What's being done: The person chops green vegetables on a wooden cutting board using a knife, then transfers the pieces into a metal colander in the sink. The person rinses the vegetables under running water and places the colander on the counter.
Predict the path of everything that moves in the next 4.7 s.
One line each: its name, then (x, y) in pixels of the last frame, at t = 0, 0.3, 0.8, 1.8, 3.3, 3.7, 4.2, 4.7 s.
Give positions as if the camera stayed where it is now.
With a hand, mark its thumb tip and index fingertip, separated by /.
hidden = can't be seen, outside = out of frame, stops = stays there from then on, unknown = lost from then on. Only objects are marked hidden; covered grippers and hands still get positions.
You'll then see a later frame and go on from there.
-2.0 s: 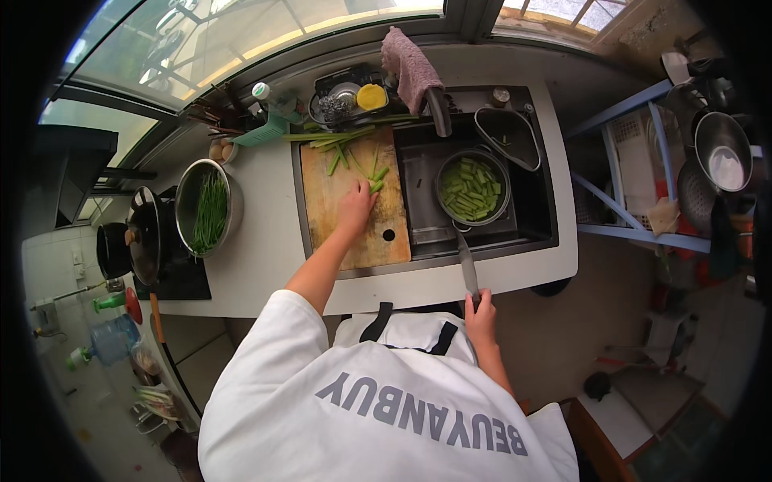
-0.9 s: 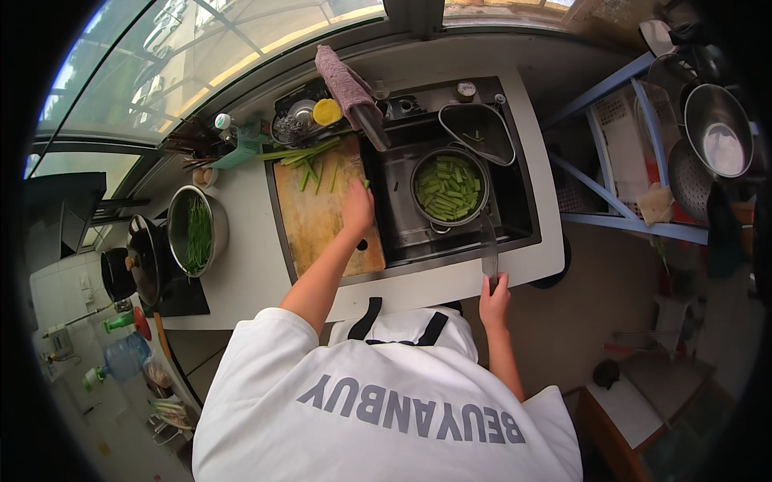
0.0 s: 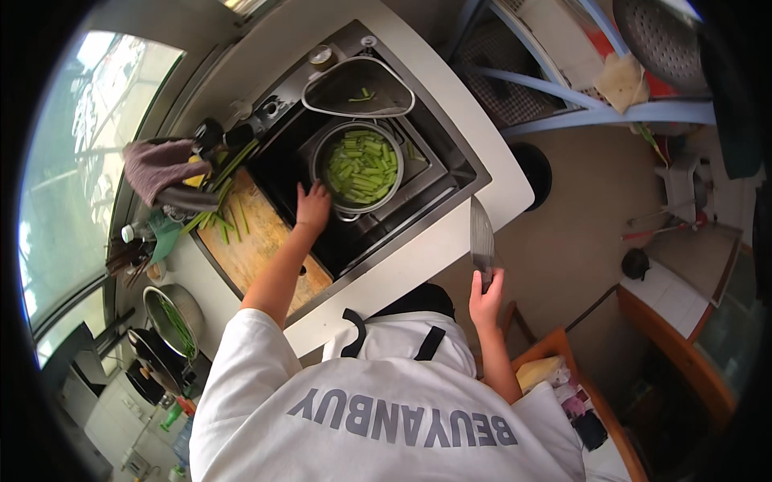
kitchen knife: (481, 239) (522, 264) (542, 284) (482, 228) (304, 274) (291, 287) (284, 286) (347, 285)
round metal colander: (358, 167) (354, 195) stops
pair of thin celery stalks: (239, 218) (239, 218) (239, 218) (257, 230) (275, 280) (272, 283) (275, 281) (281, 266)
left hand: (325, 201)/(325, 195) (367, 181)/(371, 175) (421, 173)/(412, 165) (267, 234)/(253, 240) (282, 284)/(274, 278) (281, 286)/(277, 283) (281, 288)/(278, 287) (285, 273)/(280, 267)
right hand: (477, 272)/(484, 273) (509, 292)/(516, 295) (525, 312)/(539, 308) (478, 272)/(492, 259) (319, 295)/(328, 288) (308, 308)/(315, 300) (304, 306)/(310, 300) (361, 313)/(371, 307)

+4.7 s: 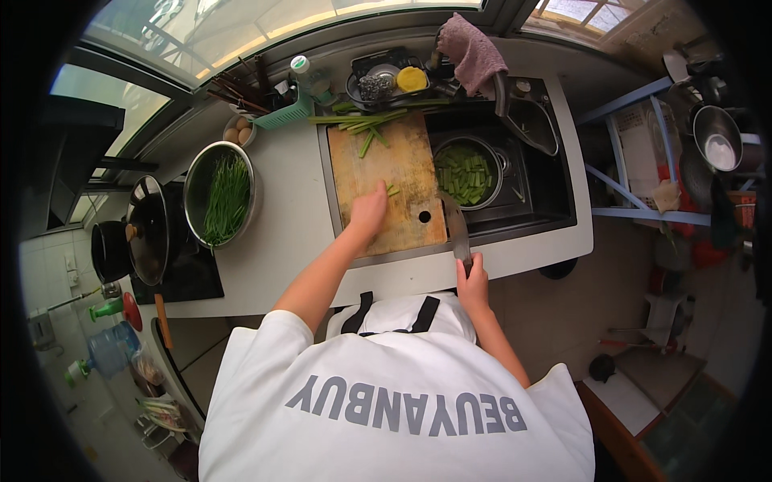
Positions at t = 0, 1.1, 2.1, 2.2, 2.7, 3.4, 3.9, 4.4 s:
kitchen knife: (457, 231) (528, 230) (402, 213) (401, 217) (385, 211) (506, 247) (515, 241) (491, 229)
short green celery stalk: (367, 143) (363, 146) (388, 201) (389, 200) (389, 199) (438, 166) hidden hidden
curved green celery stalk: (380, 136) (380, 136) (380, 136) (380, 136) (380, 136) (380, 136) (366, 145) (342, 190)
left hand: (379, 202)/(378, 194) (358, 159)/(349, 160) (376, 220)/(373, 215) (377, 219)/(374, 215) (373, 224)/(370, 218) (435, 178)/(422, 173) (373, 151)/(361, 154) (327, 210)/(327, 207)
right hand: (458, 260)/(467, 259) (525, 260)/(530, 260) (419, 239)/(427, 232) (416, 239)/(425, 233) (403, 238)/(411, 232) (504, 273)/(510, 273) (513, 267)/(519, 267) (494, 256)/(501, 256)

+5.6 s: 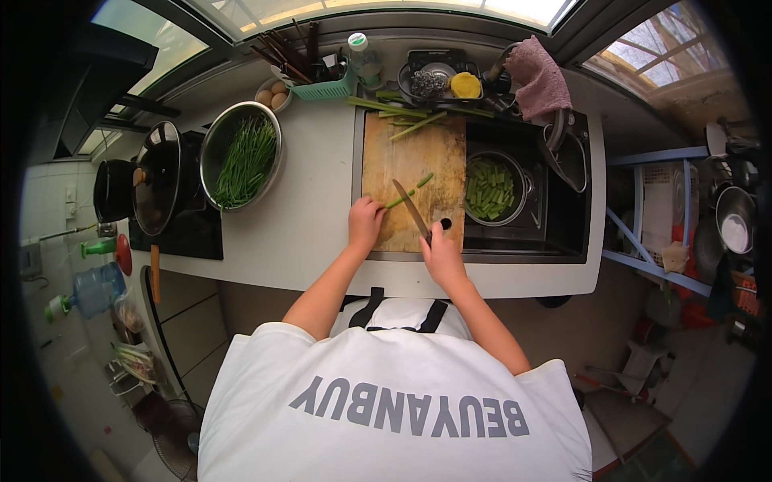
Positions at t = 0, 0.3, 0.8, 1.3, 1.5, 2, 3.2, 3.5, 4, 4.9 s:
kitchen knife: (413, 210) (396, 205) (466, 237) (490, 249) (497, 245) (503, 256) (428, 203) (426, 191) (414, 203) (517, 253)
curved green celery stalk: (407, 193) (408, 193) (419, 183) (420, 180) (422, 172) (474, 183) hidden hidden hidden hidden
pale celery stalk: (417, 125) (417, 125) (417, 125) (417, 125) (417, 125) (417, 125) (418, 188) (416, 183) stops
left hand: (385, 210)/(381, 207) (384, 208)/(381, 207) (392, 204)/(390, 193) (414, 192)/(408, 188) (416, 181)/(413, 176) (465, 188)/(460, 182) (393, 198)/(392, 198) (396, 197)/(394, 198) (395, 198)/(394, 198) (462, 235)/(459, 234)
right hand: (422, 238)/(432, 233) (406, 232)/(416, 229) (467, 267)/(475, 266) (489, 275)/(496, 273) (498, 273)/(504, 271) (503, 283)/(509, 284) (436, 230)/(446, 227) (431, 218)/(442, 215) (423, 231)/(434, 227) (506, 282)/(512, 283)

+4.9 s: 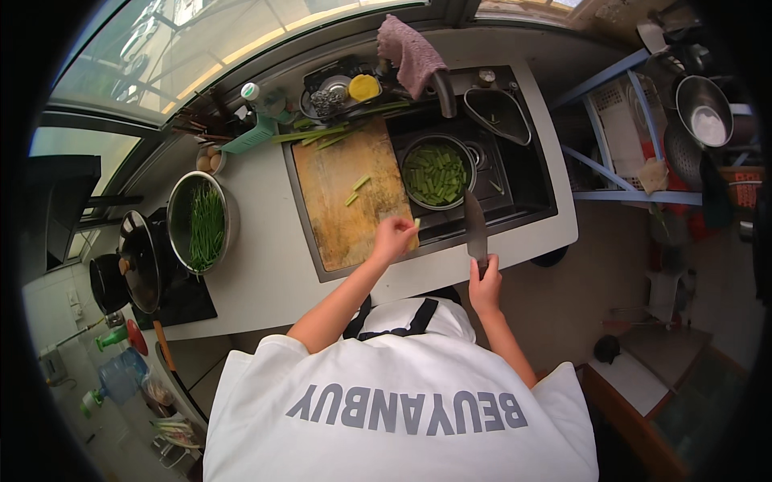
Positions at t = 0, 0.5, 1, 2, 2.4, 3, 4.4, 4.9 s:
kitchen knife: (475, 229) (507, 237) (516, 226) (449, 224) (381, 214) (370, 216) (354, 224) (348, 230)
pale celery stalk: (353, 199) (359, 182) hidden hidden hidden hidden hidden hidden
thick celery stalk: (324, 136) (324, 136) (324, 136) (335, 190) (359, 207) (350, 210) (355, 207) (355, 207)
left hand: (417, 229)/(414, 228) (351, 194)/(349, 180) (383, 149)/(381, 140) (323, 204)/(321, 199) (353, 218)/(348, 215) (335, 231)/(330, 219) (337, 234)/(332, 225) (336, 238)/(329, 232)
right hand: (473, 261)/(481, 260) (501, 264)/(508, 265) (511, 255)/(517, 256) (454, 256)/(463, 255) (393, 239)/(403, 233) (382, 243)/(392, 234) (363, 246)/(373, 242) (364, 254)/(373, 247)

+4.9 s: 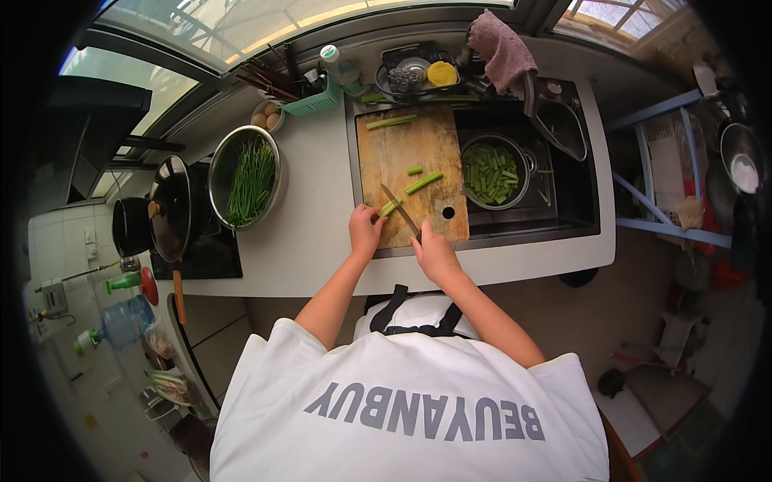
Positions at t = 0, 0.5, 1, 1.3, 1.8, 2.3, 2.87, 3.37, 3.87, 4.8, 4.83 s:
kitchen knife: (402, 211) (392, 211) (486, 225) (532, 248) (545, 216) (520, 205) (510, 216) (451, 192) (424, 181) (539, 221) (542, 220)
thick celery stalk: (410, 190) (410, 190) (426, 181) (455, 167) hidden hidden hidden hidden hidden hidden hidden
pair of short celery stalks: (391, 122) (391, 122) (391, 122) (391, 122) (385, 123) (431, 163) (443, 148) (420, 172) (422, 172) (489, 156) (489, 156)
left hand: (383, 219)/(377, 212) (382, 220)/(378, 214) (415, 193)/(391, 174) (439, 176)/(431, 153) (414, 137)/(408, 117) (407, 172)/(411, 164) (431, 162)/(430, 147) (404, 190)/(403, 183) (405, 189)/(403, 188) (479, 160)/(477, 143) (479, 155)/(477, 136)
right hand: (413, 238)/(424, 232) (404, 236)/(414, 231) (488, 256)/(495, 255) (526, 275)/(533, 276) (541, 245)/(546, 247) (524, 234)/(531, 234) (514, 246)/(522, 247) (461, 223)/(470, 219) (434, 204)/(444, 200) (537, 250)/(542, 252) (539, 249)/(544, 250)

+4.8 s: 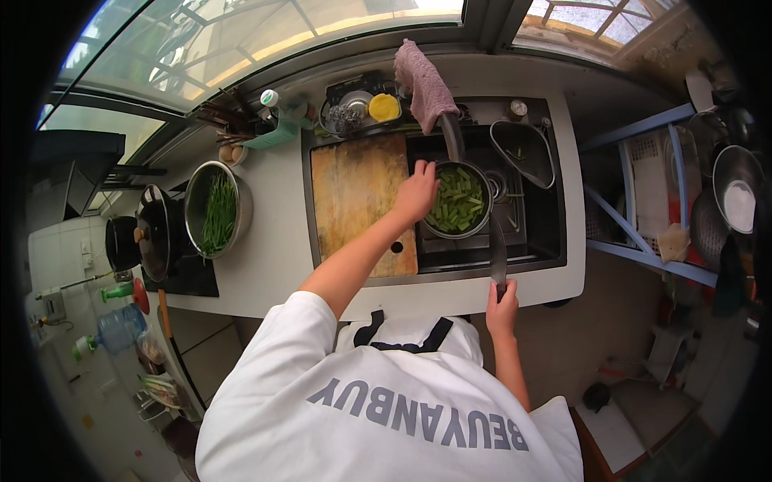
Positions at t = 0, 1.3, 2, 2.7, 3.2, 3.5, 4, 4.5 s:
kitchen knife: (498, 253) (444, 216) (407, 219) (386, 220) (377, 215) (382, 214) (363, 191) (364, 186)
pair of long celery stalks: hidden (341, 224) (319, 234) (316, 235) (338, 224) (338, 226) (335, 213) (334, 213)
left hand: (433, 185)/(432, 165) (336, 240)/(327, 219) (334, 236)/(326, 219) (333, 235)/(328, 220) (347, 222)/(342, 212) (352, 222)/(348, 218) (346, 204)/(342, 201) (347, 205)/(344, 201)
right hand: (493, 284)/(500, 284) (446, 241)/(456, 240) (411, 246)/(422, 243) (395, 247)/(405, 245) (388, 243)/(398, 238) (392, 245)/(403, 239) (376, 219)/(386, 214) (374, 210)/(384, 206)

